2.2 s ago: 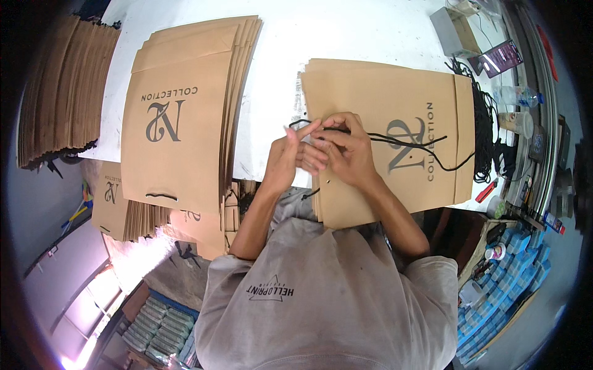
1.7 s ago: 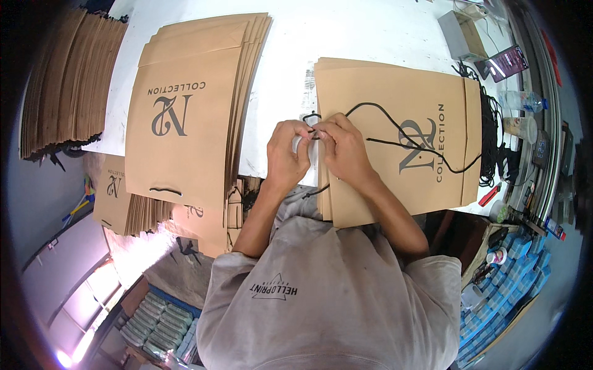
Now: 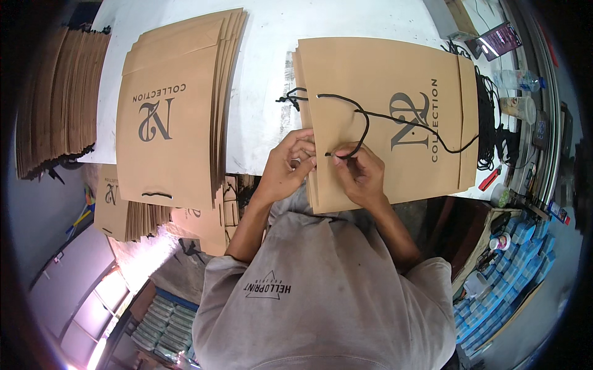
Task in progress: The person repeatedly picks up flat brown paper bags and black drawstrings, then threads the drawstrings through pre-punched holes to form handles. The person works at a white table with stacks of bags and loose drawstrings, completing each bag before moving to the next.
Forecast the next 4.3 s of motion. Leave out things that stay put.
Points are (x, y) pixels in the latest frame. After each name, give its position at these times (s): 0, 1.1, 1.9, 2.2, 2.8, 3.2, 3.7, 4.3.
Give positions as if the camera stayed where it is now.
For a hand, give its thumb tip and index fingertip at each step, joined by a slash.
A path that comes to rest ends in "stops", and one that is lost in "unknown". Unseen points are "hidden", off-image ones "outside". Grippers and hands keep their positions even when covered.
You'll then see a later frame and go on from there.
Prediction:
brown paper bag: (387, 122) (390, 121) (390, 121) (387, 117) (375, 113) (280, 106) (171, 121) (169, 111)
brown paper bag: hidden hidden hidden hidden hidden (429, 137) (429, 137) (384, 113)
black drawstring: (359, 109) (323, 111) (320, 114) (315, 109) (298, 123) (191, 177) (159, 189) (154, 192)
black drawstring: (423, 127) (423, 127) (423, 127) (423, 127) (438, 153) (448, 144) (447, 139) (362, 126)
left hand: (317, 160)/(315, 132) (307, 152)/(305, 145) (301, 151)/(305, 149) (278, 170)/(279, 166) (287, 126)/(289, 128) (182, 185)/(188, 184) (154, 194)/(165, 199) (295, 110)/(287, 101)
right hand: (338, 158)/(338, 153) (319, 152)/(317, 144) (320, 154)/(318, 152) (309, 156)/(305, 143) (484, 152)/(485, 147) (506, 153)/(506, 144) (526, 155)/(524, 141) (352, 90)/(351, 83)

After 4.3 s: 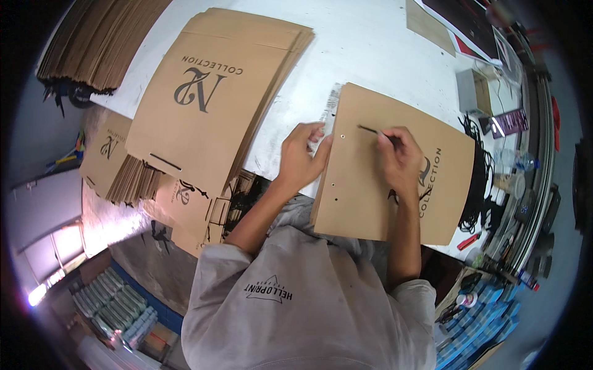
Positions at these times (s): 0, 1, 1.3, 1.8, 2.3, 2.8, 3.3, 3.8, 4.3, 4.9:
black drawstring: (393, 166) (388, 188) (383, 185) (385, 135) (379, 132) (373, 128) (362, 137) (367, 153) (339, 160) (334, 146)
left hand: (328, 138)/(323, 127) (335, 145)/(338, 133) (315, 146)/(315, 141) (329, 154)/(330, 139) (330, 148)/(334, 140) (308, 158)/(311, 151) (329, 179)/(322, 164) (327, 193)/(331, 175) (274, 159)/(265, 148) (309, 172)/(307, 164)
right hand: (380, 137)/(381, 131) (353, 145)/(356, 142) (340, 151)/(340, 138) (339, 148)/(338, 142) (341, 145)/(338, 145) (328, 147)/(331, 142) (366, 188)/(371, 180) (346, 201)/(350, 199) (356, 192)/(366, 181) (326, 173)/(326, 172)

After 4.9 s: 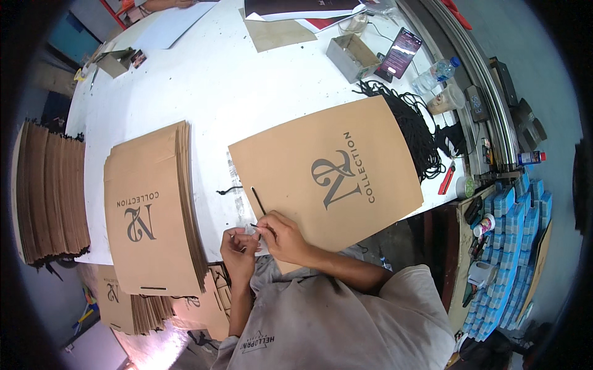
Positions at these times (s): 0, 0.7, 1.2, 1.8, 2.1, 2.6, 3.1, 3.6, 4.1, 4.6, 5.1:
brown paper bag: (329, 180) (329, 180) (329, 180) (324, 185) (323, 194) (318, 177) (321, 187) (317, 189) (317, 191) (315, 191) (310, 189)
black drawstring: (258, 202) (257, 204) (258, 205) (256, 219) (249, 229) (250, 241) (250, 258) stops
black drawstring: hidden hidden hidden hidden (435, 169) (420, 178) (357, 180) (328, 217) (326, 217) (326, 218) (318, 217)
left hand: (253, 236)/(247, 231) (258, 235)/(256, 229) (245, 237)/(250, 238) (276, 274)/(279, 254) (266, 280)/(268, 266) (192, 175)/(205, 171) (221, 200)/(210, 192) (259, 213)/(246, 204) (257, 206)/(249, 197) (259, 206)/(252, 191) (247, 214)/(243, 206)
right hand: (264, 230)/(263, 229) (262, 227)/(260, 228) (266, 241)/(262, 236) (416, 158)/(418, 152) (437, 171)/(438, 171) (426, 169)/(429, 169) (371, 187)/(368, 180) (284, 204)/(282, 201) (270, 199)/(271, 195) (268, 194)/(269, 191) (265, 206)/(259, 199)

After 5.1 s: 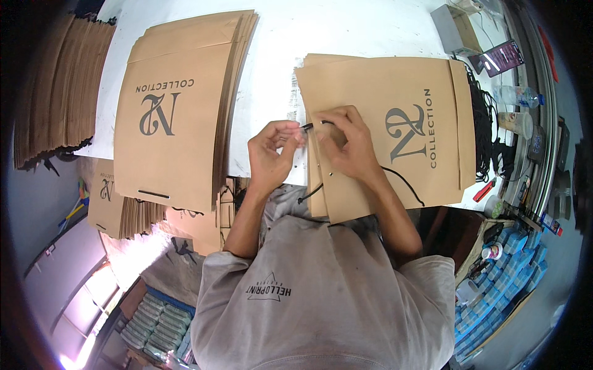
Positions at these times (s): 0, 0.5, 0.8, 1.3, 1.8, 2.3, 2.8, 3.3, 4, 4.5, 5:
black drawstring: (378, 166) (339, 111) (341, 104) (343, 104) (344, 95) (364, 108) (360, 106) stops
left hand: (299, 133)/(295, 122) (316, 129)/(319, 114) (295, 129)/(293, 128) (306, 126)/(309, 122) (270, 130)/(258, 120) (324, 161)/(319, 146) (331, 169)/(328, 146) (329, 168)/(330, 144) (329, 163)/(328, 139) stops
right hand: (324, 132)/(320, 121) (313, 146)/(309, 144) (312, 128)/(308, 126) (320, 124)/(316, 123) (349, 148)/(353, 136) (358, 165)/(358, 161) (348, 166)/(354, 164) (341, 159)/(350, 161) (333, 156)/(342, 159) (346, 163)/(348, 157) (345, 162)/(347, 159)

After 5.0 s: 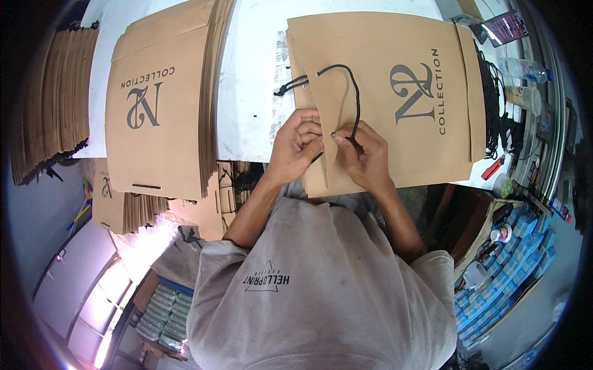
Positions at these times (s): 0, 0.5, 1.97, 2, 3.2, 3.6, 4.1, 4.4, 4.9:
brown paper bag: (389, 102) (388, 100) (390, 105) (390, 105) (310, 106) (134, 134) (153, 107) stops
black drawstring: (352, 76) (351, 76) (328, 98) (328, 97) (223, 157) (141, 199) (140, 184) stops
black drawstring: hidden hidden hidden hidden hidden hidden (494, 92) (381, 101) (384, 120)
left hand: (324, 139)/(321, 114) (319, 138)/(319, 118) (315, 138)/(316, 130) (319, 140)/(320, 130) (203, 162)/(209, 160) (139, 208)/(146, 205) (134, 203)/(143, 206) (278, 139)/(270, 138) (282, 86)/(281, 80)
right hand: (339, 138)/(341, 135) (340, 139)/(343, 134) (325, 133)/(322, 132) (327, 131)/(323, 130) (406, 124)/(440, 98) (488, 114)/(495, 117) (497, 110)/(496, 104) (384, 105)/(383, 98) (318, 101)/(314, 90)

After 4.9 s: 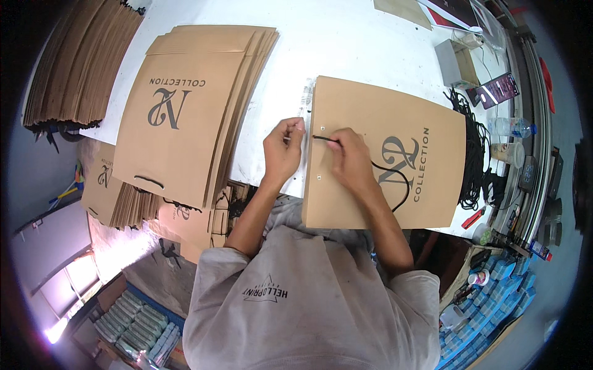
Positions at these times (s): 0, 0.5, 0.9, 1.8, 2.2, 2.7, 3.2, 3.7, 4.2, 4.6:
black drawstring: (382, 167) (387, 170) (385, 167) (389, 174) (379, 174) (364, 142) (366, 157) (354, 126) stops
left hand: (301, 124)/(300, 120) (313, 133)/(317, 125) (316, 135)/(317, 120) (324, 141)/(324, 130) (327, 142)/(329, 131) (311, 141)/(311, 137) (321, 141)/(324, 135) (288, 137)/(273, 120) (320, 166)/(322, 153) (320, 178)/(326, 156)
right hand: (330, 143)/(328, 134) (340, 133)/(341, 131) (334, 132)/(335, 129) (340, 138)/(339, 134) (330, 149)/(331, 143) (323, 144)/(321, 139) (327, 141)/(323, 140) (360, 165)/(368, 144) (346, 183)/(348, 177) (337, 182)/(339, 178)

